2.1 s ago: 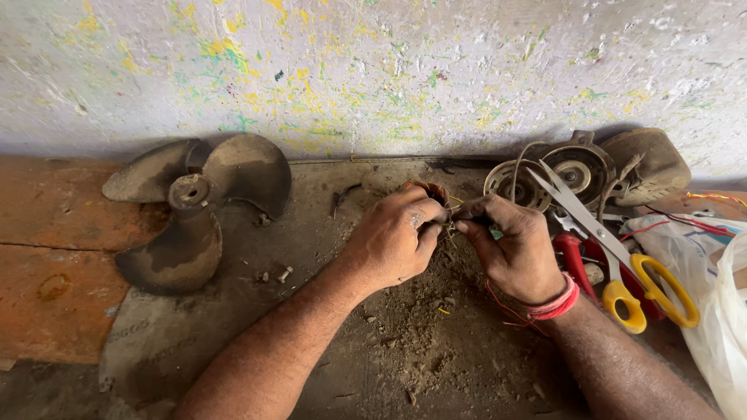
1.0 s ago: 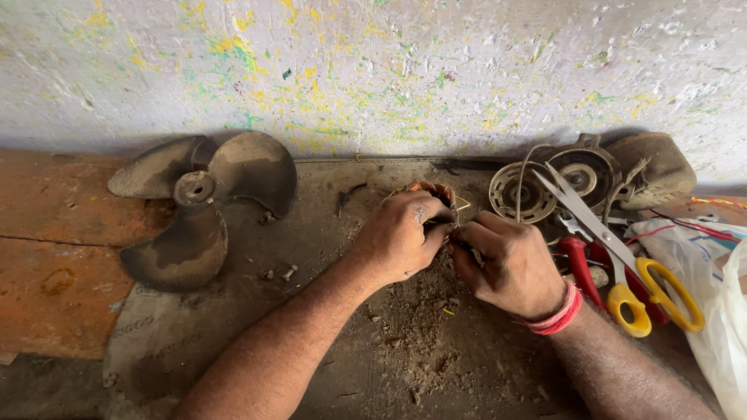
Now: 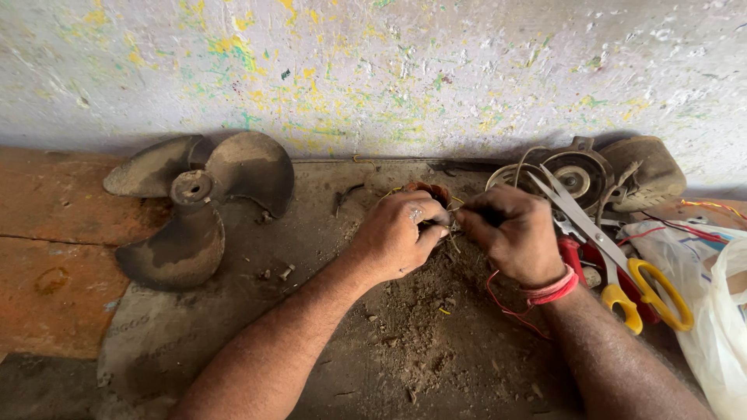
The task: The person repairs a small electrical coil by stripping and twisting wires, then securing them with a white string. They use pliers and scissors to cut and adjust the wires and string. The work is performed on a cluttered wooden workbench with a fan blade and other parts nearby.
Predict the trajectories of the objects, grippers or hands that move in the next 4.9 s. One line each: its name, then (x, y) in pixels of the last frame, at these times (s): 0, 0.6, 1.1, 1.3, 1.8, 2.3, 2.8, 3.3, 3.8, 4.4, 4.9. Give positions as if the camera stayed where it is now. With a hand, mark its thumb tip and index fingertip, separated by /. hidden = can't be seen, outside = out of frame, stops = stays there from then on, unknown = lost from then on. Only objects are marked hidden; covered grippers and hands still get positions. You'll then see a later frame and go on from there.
right hand: (464, 216)/(465, 213) (465, 225)/(464, 223) (465, 223)/(463, 220) (466, 253)/(473, 249) (462, 247)/(470, 251) (461, 241)/(461, 248) (458, 240)/(466, 249) (462, 241)/(466, 246) (459, 235)/(460, 222) (461, 232)/(470, 215) (464, 222)/(469, 214)

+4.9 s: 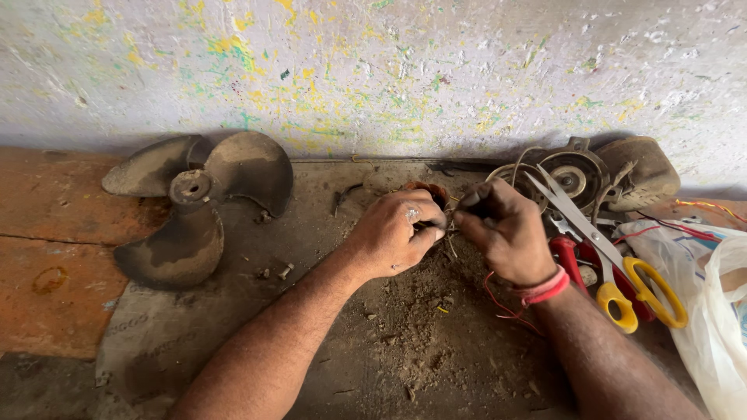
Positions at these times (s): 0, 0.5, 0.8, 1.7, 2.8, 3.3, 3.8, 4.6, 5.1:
right hand: (460, 219)/(466, 211) (451, 233)/(444, 212) (456, 225)/(457, 230) (460, 226)/(463, 233) (478, 225)/(474, 210) (468, 217)/(461, 240) (457, 223)/(464, 231) (463, 219)/(462, 234) (461, 235)/(465, 222)

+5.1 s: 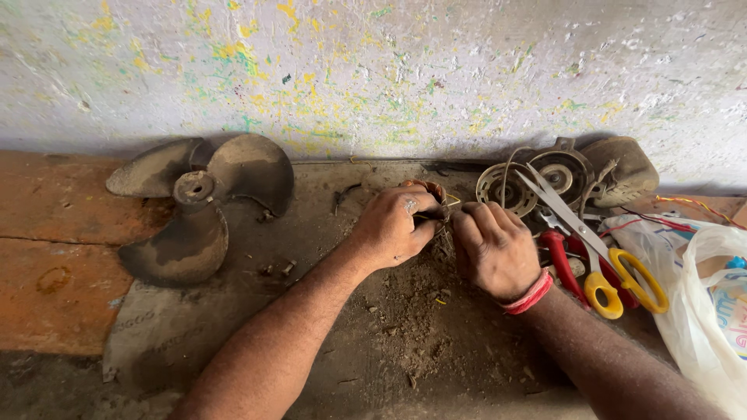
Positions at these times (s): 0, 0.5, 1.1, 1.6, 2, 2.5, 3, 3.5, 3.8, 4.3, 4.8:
right hand: (458, 228)/(461, 216) (457, 222)/(453, 208) (471, 212)/(471, 218) (455, 222)/(453, 232) (454, 221)/(458, 210) (471, 210)/(468, 228) (455, 219)/(461, 229) (461, 229)/(461, 215) (463, 218)/(453, 229) (451, 226)/(453, 215) (461, 219)/(461, 212)

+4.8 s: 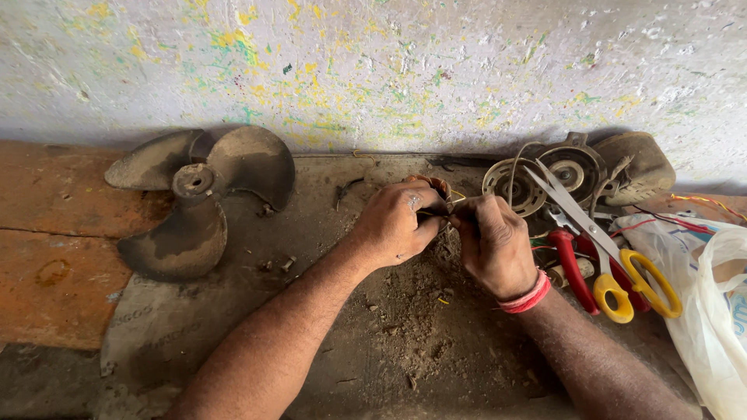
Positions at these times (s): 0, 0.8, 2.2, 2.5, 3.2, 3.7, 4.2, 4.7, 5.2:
copper-wound motor coil: (430, 194) (434, 196) (437, 195) (440, 194) (442, 203) (444, 206) (448, 226) stops
loose red wire: (500, 299) (500, 299) (500, 299) (500, 299) (500, 299) (506, 301) (631, 266) (524, 277) (446, 311)
left hand: (438, 222)/(441, 215) (437, 222)/(440, 214) (437, 226)/(437, 216) (442, 227)/(436, 218) (442, 218)/(431, 216) (447, 218)/(417, 220) (437, 193)/(420, 197) (516, 304)/(507, 294) (401, 204)/(448, 198)
right hand: (464, 217)/(464, 211) (459, 219)/(463, 211) (453, 233)/(460, 215) (459, 226)/(460, 218) (493, 208)/(501, 206) (526, 263)/(509, 241) (624, 216)/(632, 214) (501, 351)/(488, 327) (511, 318)/(495, 307)

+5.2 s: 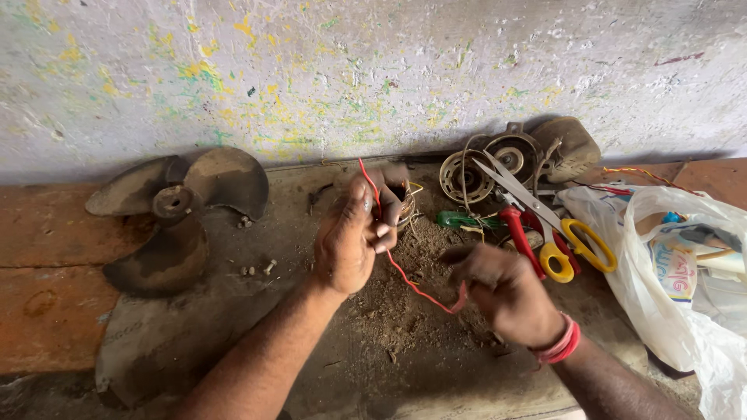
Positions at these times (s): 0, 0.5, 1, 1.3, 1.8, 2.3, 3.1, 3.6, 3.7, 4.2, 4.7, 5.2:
loose red wire: (409, 282) (389, 214) (275, 248) (390, 272) (382, 292) (385, 299) (393, 309) (399, 318) (399, 321) (399, 320) (393, 322) (402, 318)
yellow-handled scissors: (543, 213) (543, 213) (543, 213) (543, 213) (539, 211) (484, 252) (459, 266) (457, 262) (456, 260) (458, 261) (549, 219) (539, 228)
left hand: (355, 190)/(395, 182) (389, 207)/(409, 217) (184, 161)/(190, 166) (371, 250)/(392, 262) (396, 253)/(404, 248) (405, 229)/(401, 229) (406, 233)/(410, 232) (401, 236)/(411, 234) (399, 238)/(411, 236) (396, 238)/(403, 239) (370, 248)/(371, 245) (366, 252)/(369, 250)
right hand: (465, 282)/(450, 274) (429, 261)/(430, 272) (586, 250)/(585, 251) (511, 288)/(509, 265) (547, 258)/(560, 221) (509, 325)/(502, 251) (479, 331)/(471, 263) (489, 317)/(473, 255) (488, 316)/(474, 253) (489, 312)/(474, 257) (560, 266)/(571, 228) (548, 270)/(560, 260)

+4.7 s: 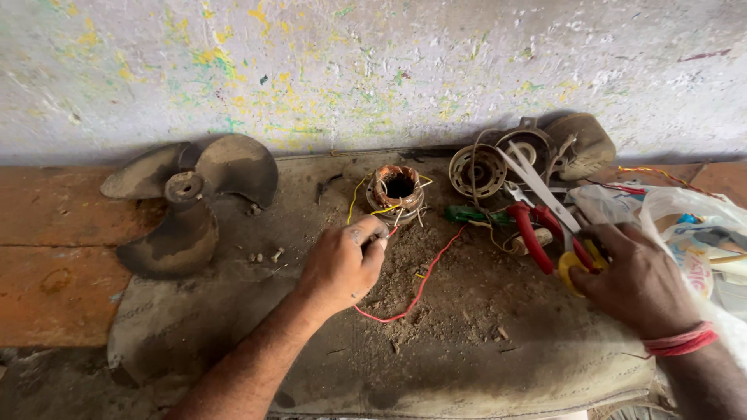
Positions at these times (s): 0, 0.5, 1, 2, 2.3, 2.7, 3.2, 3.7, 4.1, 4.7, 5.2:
loose red wire: (400, 316) (408, 312) (407, 311) (402, 302) (403, 303) (404, 301) (402, 300) (402, 301) (402, 302) (397, 302) (393, 310)
yellow-handled scissors: (564, 218) (553, 226) (547, 224) stops
left hand: (379, 241)/(380, 237) (375, 244)/(377, 243) (384, 246)/(377, 231) (380, 237)/(388, 228) (375, 238)/(384, 221) (376, 238)/(383, 226) (372, 237)/(380, 228) (371, 236)/(380, 229) (372, 238)/(380, 230) (369, 233)/(378, 224) (376, 234)/(383, 224)
right hand: (573, 266)/(586, 228) (560, 270)/(573, 260) (460, 209)/(455, 201) (420, 199)/(422, 194) (422, 195)/(422, 189) (427, 188)/(428, 180) (440, 197)/(436, 222) (429, 221)/(443, 218) (432, 206)/(440, 200) (406, 244)/(419, 222) (405, 234)/(411, 229)

